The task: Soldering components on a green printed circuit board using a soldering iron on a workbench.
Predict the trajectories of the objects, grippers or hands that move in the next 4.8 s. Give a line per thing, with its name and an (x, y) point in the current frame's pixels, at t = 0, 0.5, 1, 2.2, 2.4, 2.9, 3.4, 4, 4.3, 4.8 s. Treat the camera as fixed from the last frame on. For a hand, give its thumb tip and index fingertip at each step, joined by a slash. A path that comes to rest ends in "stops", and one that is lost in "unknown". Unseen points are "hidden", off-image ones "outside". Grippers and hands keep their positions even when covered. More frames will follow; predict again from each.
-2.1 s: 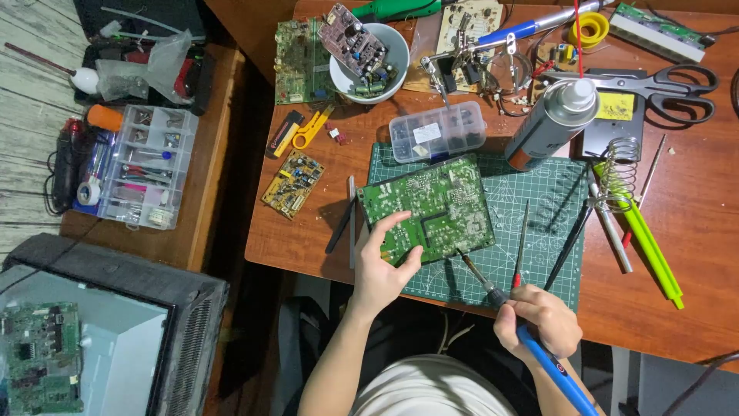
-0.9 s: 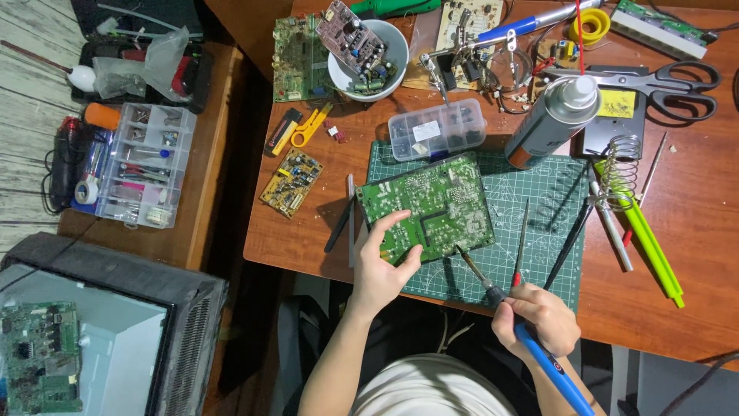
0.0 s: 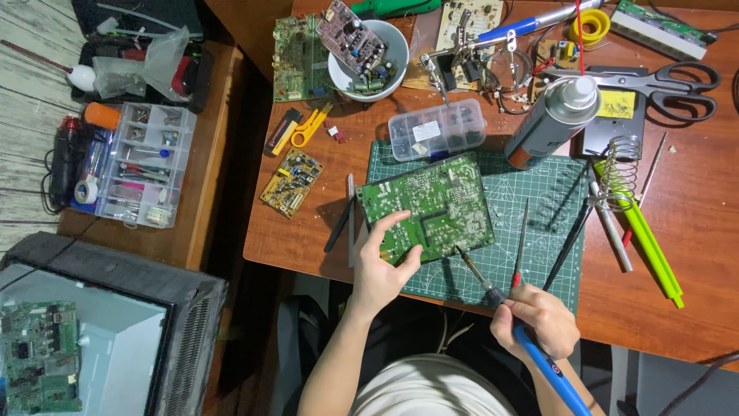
blue soldering iron: (523, 337) (524, 338) (527, 336) (532, 331) (530, 329) (537, 328) (542, 332) (532, 332) (533, 335) (524, 338)
right hand: (500, 303)/(507, 311) (501, 303)/(507, 311) (504, 301)/(510, 308) (513, 298)/(518, 311) (510, 296)/(516, 307) (519, 295)/(522, 303) (526, 299)/(527, 307) (513, 302)/(518, 312) (515, 302)/(520, 316) (505, 305)/(511, 315)

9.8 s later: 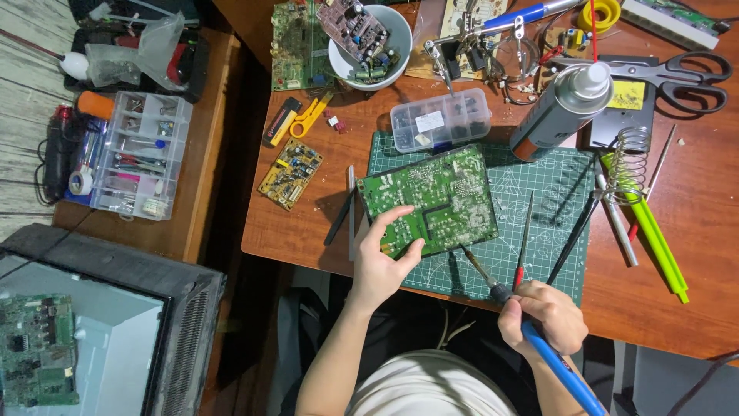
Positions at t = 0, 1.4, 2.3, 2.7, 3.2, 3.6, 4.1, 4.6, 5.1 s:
blue soldering iron: (531, 332) (534, 331) (541, 332) (545, 334) (548, 331) stops
right hand: (511, 298)/(517, 311) (516, 298)/(521, 312) (525, 296)/(527, 310) (528, 296)/(530, 310) (532, 296)/(533, 310) (530, 293)/(532, 305) (530, 293)/(531, 304) (535, 294)/(536, 305) (535, 295)/(535, 307)

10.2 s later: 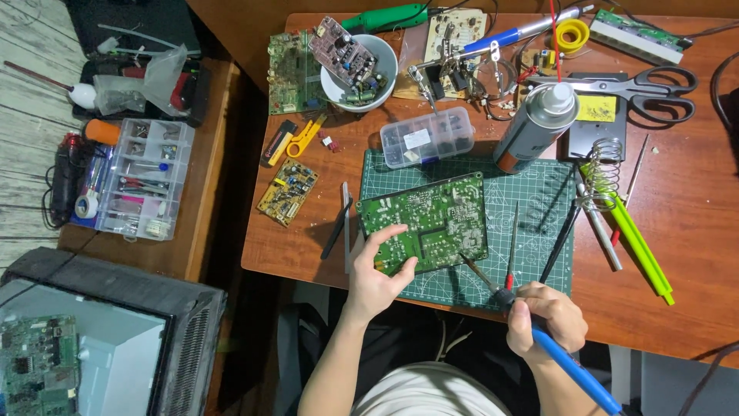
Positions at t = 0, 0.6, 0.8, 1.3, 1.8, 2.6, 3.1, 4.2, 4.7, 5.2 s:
blue soldering iron: (540, 335) (544, 336) (542, 332) (545, 338) (547, 343) (554, 332) (558, 293) (565, 313) stops
right hand: (520, 300)/(523, 315) (526, 301)/(528, 313) (523, 299)/(525, 313) (525, 303)/(527, 317) (527, 305)/(527, 317) (538, 317)/(539, 302) (528, 284)/(544, 269) (541, 291)/(540, 290) stops

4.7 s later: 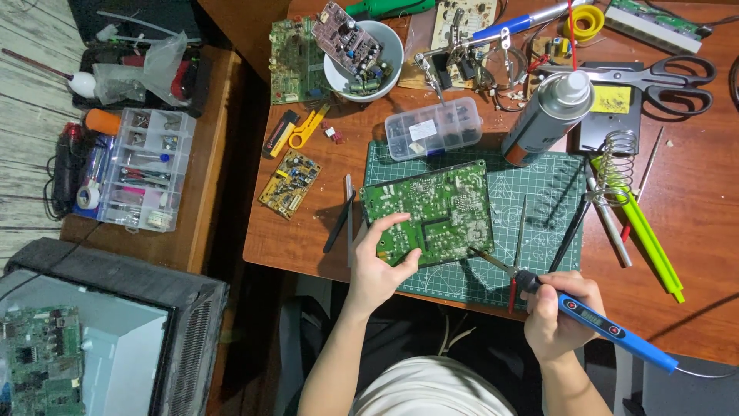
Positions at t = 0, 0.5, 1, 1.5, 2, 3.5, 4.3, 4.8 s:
blue soldering iron: (573, 309) (573, 308) (572, 309) (572, 310) (574, 313) (563, 323) (559, 324) (553, 327)
left hand: (415, 251)/(408, 218) (415, 251)/(408, 218) (414, 251)/(408, 219) (415, 251)/(408, 220) (415, 251)/(409, 220) (416, 251)/(393, 206) (417, 249)/(405, 213) (416, 250)/(406, 214)
right hand: (548, 288)/(549, 285) (547, 287)/(546, 284) (546, 286)/(547, 285) (546, 287)/(547, 285) (551, 290)/(553, 286) (531, 294)/(542, 289) (526, 295)/(537, 287) (521, 296)/(530, 291)

